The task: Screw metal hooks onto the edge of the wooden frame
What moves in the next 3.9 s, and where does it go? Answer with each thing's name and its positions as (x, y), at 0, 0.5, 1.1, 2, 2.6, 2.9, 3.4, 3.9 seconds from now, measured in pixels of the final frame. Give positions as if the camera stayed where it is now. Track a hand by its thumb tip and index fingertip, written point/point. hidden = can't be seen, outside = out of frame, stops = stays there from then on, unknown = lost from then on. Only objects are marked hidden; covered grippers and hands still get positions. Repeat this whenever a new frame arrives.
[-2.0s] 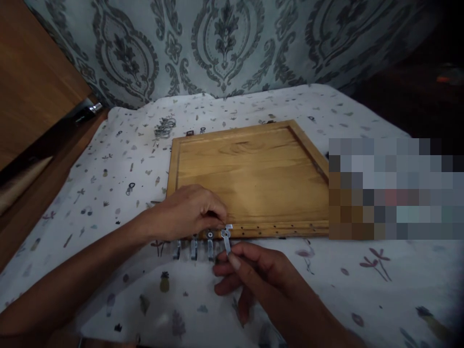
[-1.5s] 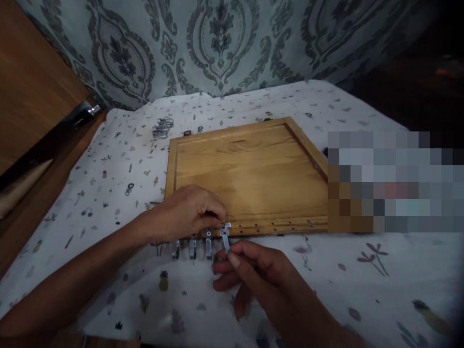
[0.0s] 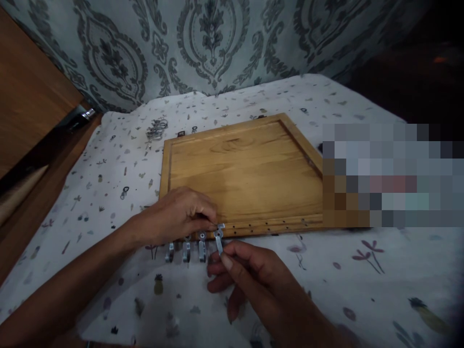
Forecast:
right hand: (252, 255)/(246, 275) (251, 255)/(247, 276) (258, 254)/(252, 258) (286, 250)/(256, 243) (278, 257)/(254, 247) (282, 252)/(256, 245) (274, 259)/(255, 248) (277, 262)/(252, 250)

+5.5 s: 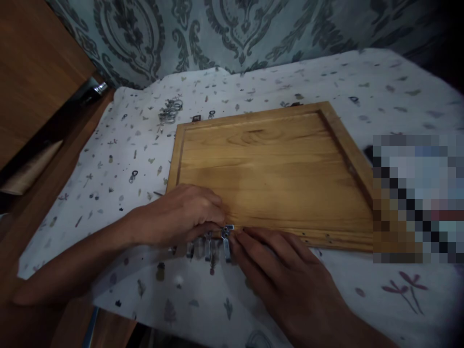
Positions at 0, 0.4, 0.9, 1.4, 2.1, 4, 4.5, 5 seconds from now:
left hand: (258, 227)/(247, 240) (260, 226)/(248, 239) (252, 227)/(247, 241) (259, 229)/(251, 237) (210, 194)/(216, 195) (262, 245)/(253, 234) (262, 266)/(250, 236) (260, 261)/(253, 237)
right hand: (282, 262)/(260, 251) (285, 262)/(263, 251) (283, 262)/(261, 245) (285, 262)/(262, 246) (290, 256)/(261, 242) (281, 263)/(259, 247) unknown

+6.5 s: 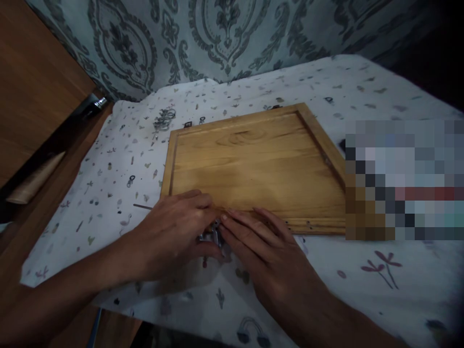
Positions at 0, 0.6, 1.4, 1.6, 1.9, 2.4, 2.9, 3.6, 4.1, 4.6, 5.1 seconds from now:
yellow-handled screwdriver: (145, 207) (145, 207) (106, 207) (92, 207) (93, 207) (111, 193) (109, 182) (136, 166) (205, 177) (208, 166) (208, 166)
left hand: (256, 254)/(244, 235) (257, 256)/(244, 234) (176, 172)/(178, 177) (128, 145)/(143, 156) (124, 147)/(141, 156) (145, 156)/(161, 165) (160, 159)/(162, 157) (196, 127)/(201, 125) (256, 140)/(252, 135) (190, 137)/(188, 134) (191, 143)/(188, 139)
right hand: (276, 250)/(251, 235) (272, 250)/(251, 237) (283, 245)/(253, 237) (285, 247)/(253, 237) (288, 247)/(252, 238) (278, 251)/(252, 237) (281, 243)/(252, 236) (281, 239)/(253, 231) (276, 239)/(255, 229) (281, 238)/(253, 232) (284, 243)/(252, 234)

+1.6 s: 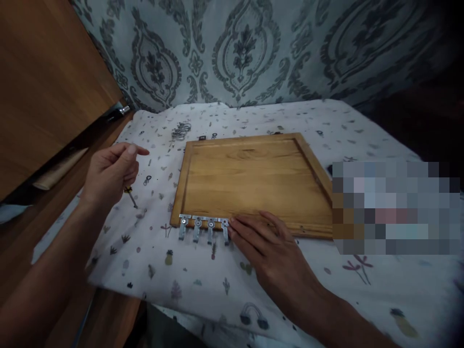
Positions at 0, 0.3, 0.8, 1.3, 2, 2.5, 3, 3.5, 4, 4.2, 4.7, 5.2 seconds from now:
yellow-handled screwdriver: (130, 192) (129, 192) (142, 183) (136, 174) (167, 162) (217, 181) (224, 169) stops
small screw: hidden hidden hidden hidden hidden hidden hidden hidden hidden (178, 159) (232, 222) (233, 221)
left hand: (172, 145)/(177, 155) (167, 146)/(175, 155) (177, 155)/(185, 165) (183, 160)/(182, 158) (220, 137)/(222, 136) (265, 154)/(262, 150) (206, 145)/(203, 142) (205, 150)/(202, 146) (204, 148)/(200, 146) (210, 163)/(210, 162) (257, 225)/(258, 230) (261, 226)/(260, 233)
right hand: (288, 246)/(260, 236) (290, 247)/(259, 237) (283, 249)/(259, 236) (284, 243)/(259, 235) (283, 242)/(259, 233) (279, 241)/(260, 231) (283, 241)/(259, 233) (287, 243)/(259, 234) (285, 243)/(260, 234) (284, 245)/(260, 236) (276, 245)/(259, 236) (271, 246)/(259, 237)

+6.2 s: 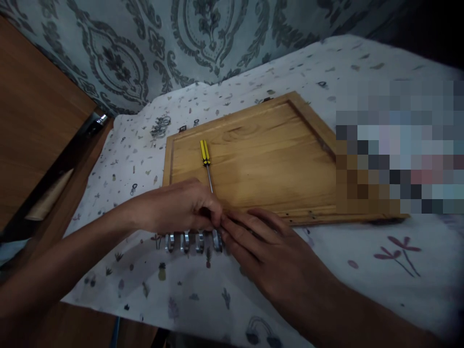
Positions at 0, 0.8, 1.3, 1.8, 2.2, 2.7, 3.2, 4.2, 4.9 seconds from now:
yellow-handled screwdriver: (207, 164) (207, 164) (207, 164) (207, 164) (207, 164) (207, 164) (207, 164) (185, 179) (185, 207)
left hand: (244, 230)/(247, 237) (246, 230)/(246, 237) (249, 231)/(245, 233) (242, 224)/(242, 225) (251, 226)/(241, 234) (248, 225)/(241, 235) (238, 186)/(219, 197) (233, 141)/(226, 140) (231, 189)/(235, 161)

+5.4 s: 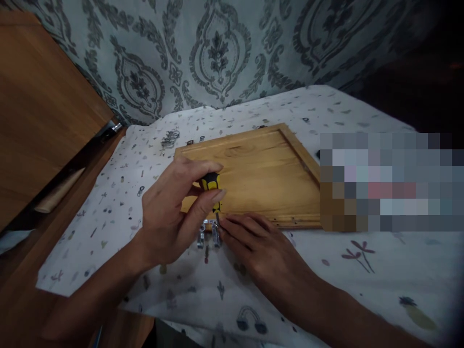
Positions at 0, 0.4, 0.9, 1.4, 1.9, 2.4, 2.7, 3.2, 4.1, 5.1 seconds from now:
yellow-handled screwdriver: (214, 196) (213, 196) (212, 196) (205, 201) (203, 198) (203, 198) (203, 199) (204, 201) (203, 199) (141, 194)
left hand: (252, 191)/(260, 173) (253, 195)/(262, 176) (250, 200)/(264, 178) (252, 202)/(255, 178) (246, 197)/(246, 179) (247, 201)/(248, 179) (239, 196)/(245, 171) (241, 198)/(250, 175) (243, 198)/(250, 174) (173, 188)/(168, 192)
right hand: (262, 240)/(251, 235) (265, 241)/(251, 236) (266, 240)/(252, 236) (266, 241)/(251, 236) (269, 242)/(251, 236) (269, 239)/(251, 236) (270, 239)/(252, 234) (274, 243)/(251, 236) (273, 242)/(249, 236) (284, 237)/(254, 233)

